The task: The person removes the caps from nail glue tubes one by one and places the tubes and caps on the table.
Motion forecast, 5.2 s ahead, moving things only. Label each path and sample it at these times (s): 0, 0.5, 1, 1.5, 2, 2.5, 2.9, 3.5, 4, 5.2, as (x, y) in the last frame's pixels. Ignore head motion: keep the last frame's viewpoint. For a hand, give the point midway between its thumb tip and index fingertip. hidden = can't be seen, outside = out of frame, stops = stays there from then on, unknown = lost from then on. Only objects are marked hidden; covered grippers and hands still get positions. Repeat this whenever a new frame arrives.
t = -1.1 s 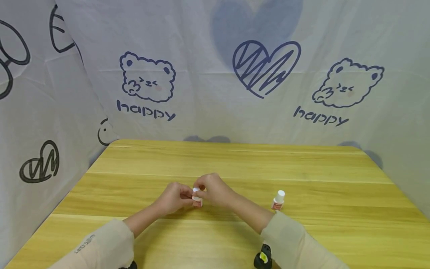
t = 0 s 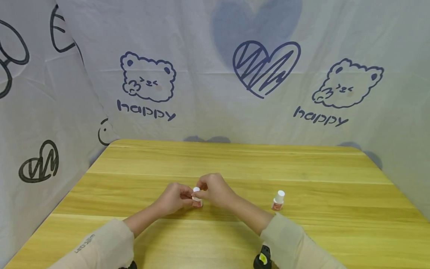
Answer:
white glue cap: (197, 191) (196, 191) (196, 190) (197, 189) (198, 188) (197, 187) (201, 188) (205, 188) (208, 190) (213, 194)
right hand: (194, 191) (194, 190) (193, 189) (195, 188) (197, 188) (195, 186) (198, 186) (205, 186) (208, 189) (209, 193)

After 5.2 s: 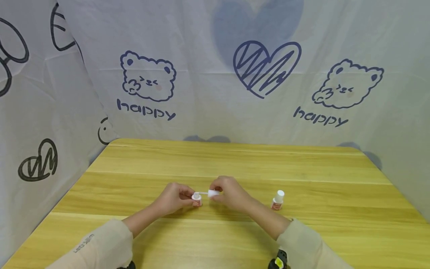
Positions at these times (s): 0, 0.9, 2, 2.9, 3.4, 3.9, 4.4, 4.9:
left hand: (197, 197) (197, 196) (198, 197) (197, 196) (195, 191) (191, 173) (203, 171) (226, 181)
right hand: (209, 193) (215, 196) (214, 198) (214, 199) (218, 198) (232, 180) (255, 175) (271, 182)

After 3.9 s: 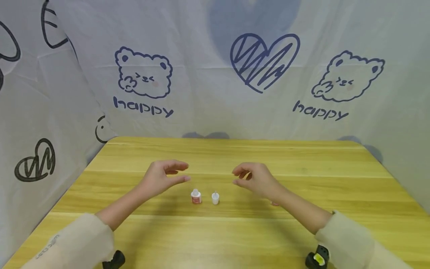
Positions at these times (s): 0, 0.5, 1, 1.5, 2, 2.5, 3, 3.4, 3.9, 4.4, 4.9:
left hand: (189, 170) (201, 168) (225, 178) (250, 189) (262, 194) (268, 194) (274, 196) stops
right hand: (230, 177) (254, 172) (270, 178) (273, 184) (274, 187) stops

